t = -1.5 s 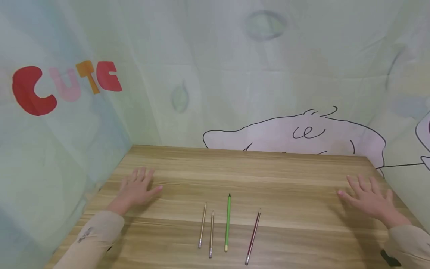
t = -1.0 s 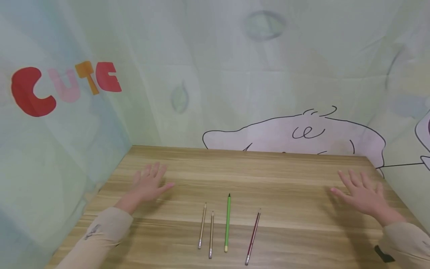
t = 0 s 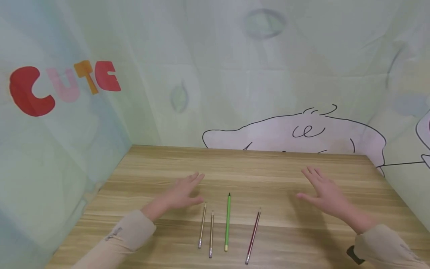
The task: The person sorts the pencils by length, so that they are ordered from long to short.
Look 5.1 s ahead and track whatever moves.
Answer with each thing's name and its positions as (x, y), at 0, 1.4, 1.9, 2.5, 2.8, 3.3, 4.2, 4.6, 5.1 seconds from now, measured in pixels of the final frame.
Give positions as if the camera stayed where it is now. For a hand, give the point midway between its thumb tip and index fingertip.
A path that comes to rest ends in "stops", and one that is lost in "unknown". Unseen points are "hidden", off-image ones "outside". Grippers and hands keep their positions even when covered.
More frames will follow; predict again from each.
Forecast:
green pencil: (228, 222) (228, 222) (228, 222) (228, 222) (229, 222) (229, 222) (229, 222) (229, 220) (233, 215)
dark red pencil: (253, 236) (253, 236) (253, 236) (252, 235) (251, 235) (255, 236) (259, 235) (259, 235) (261, 226)
left hand: (197, 185) (221, 204) (223, 207) (223, 210) (224, 211) (225, 211) (224, 210) (223, 209) (227, 205)
right hand: (290, 181) (253, 211) (249, 219) (245, 217) (243, 216) (241, 216) (244, 216) (244, 216) (245, 211)

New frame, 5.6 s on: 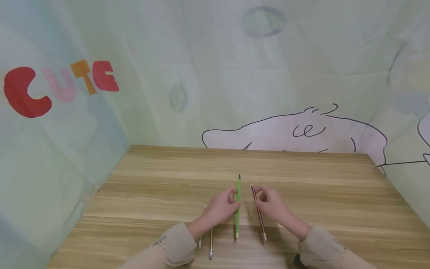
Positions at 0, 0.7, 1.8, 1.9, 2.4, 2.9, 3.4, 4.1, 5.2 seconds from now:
green pencil: (239, 206) (247, 204) (246, 203) (245, 201) (244, 189) (246, 182) (247, 183) (245, 187) (246, 187)
dark red pencil: (258, 211) (253, 207) (254, 206) (254, 204) (258, 190) (260, 179) (260, 177) (259, 180) (252, 186)
left hand: (231, 197) (239, 194) (238, 194) (237, 193) (236, 181) (238, 175) (240, 176) (238, 180) (238, 180)
right hand: (246, 196) (242, 192) (243, 191) (244, 190) (248, 177) (250, 167) (251, 165) (249, 168) (242, 174)

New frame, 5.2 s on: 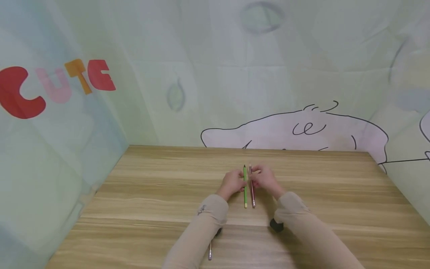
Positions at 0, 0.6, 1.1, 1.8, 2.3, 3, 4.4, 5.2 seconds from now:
left hand: (237, 180) (238, 180) (237, 179) (237, 179) (237, 178) (236, 179) (212, 183) (204, 197)
right hand: (242, 173) (240, 175) (241, 177) (241, 177) (241, 176) (246, 174) (233, 180) (214, 204)

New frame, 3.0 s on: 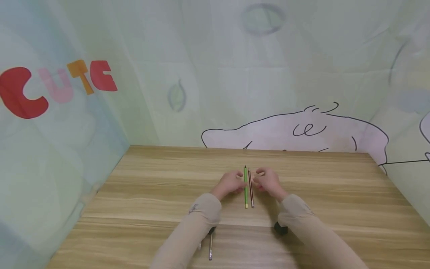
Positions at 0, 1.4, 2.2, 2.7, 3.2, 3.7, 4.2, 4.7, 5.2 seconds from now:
left hand: (236, 179) (213, 183) (205, 197) (200, 204) (199, 212) stops
right hand: (246, 174) (234, 181) (215, 204) (209, 214) (207, 220) stops

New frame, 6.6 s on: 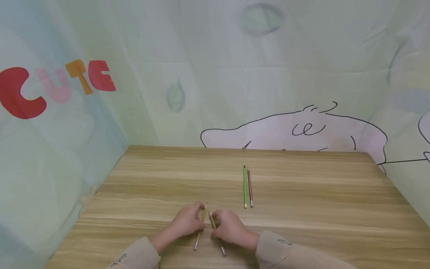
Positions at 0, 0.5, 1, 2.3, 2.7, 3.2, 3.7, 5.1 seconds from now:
short yellow pencil: (201, 226) (204, 224) (217, 214) (235, 215) (243, 204) (251, 187) (255, 184) (260, 190)
short yellow pencil: (216, 233) (220, 228) (226, 214) (240, 217) (251, 214) (263, 201) (267, 194) (272, 194)
left hand: (198, 215) (200, 214) (211, 205) (229, 206) (237, 196) (243, 181) (247, 178) (253, 182)
right hand: (204, 225) (208, 220) (217, 206) (230, 209) (240, 205) (253, 193) (259, 187) (263, 188)

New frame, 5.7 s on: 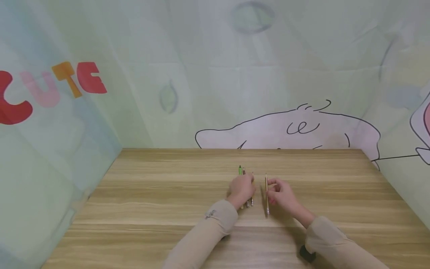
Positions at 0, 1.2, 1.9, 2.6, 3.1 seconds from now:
short yellow pencil: (267, 194) (259, 188) (257, 189) stops
right hand: (258, 187) (249, 181) (248, 184) stops

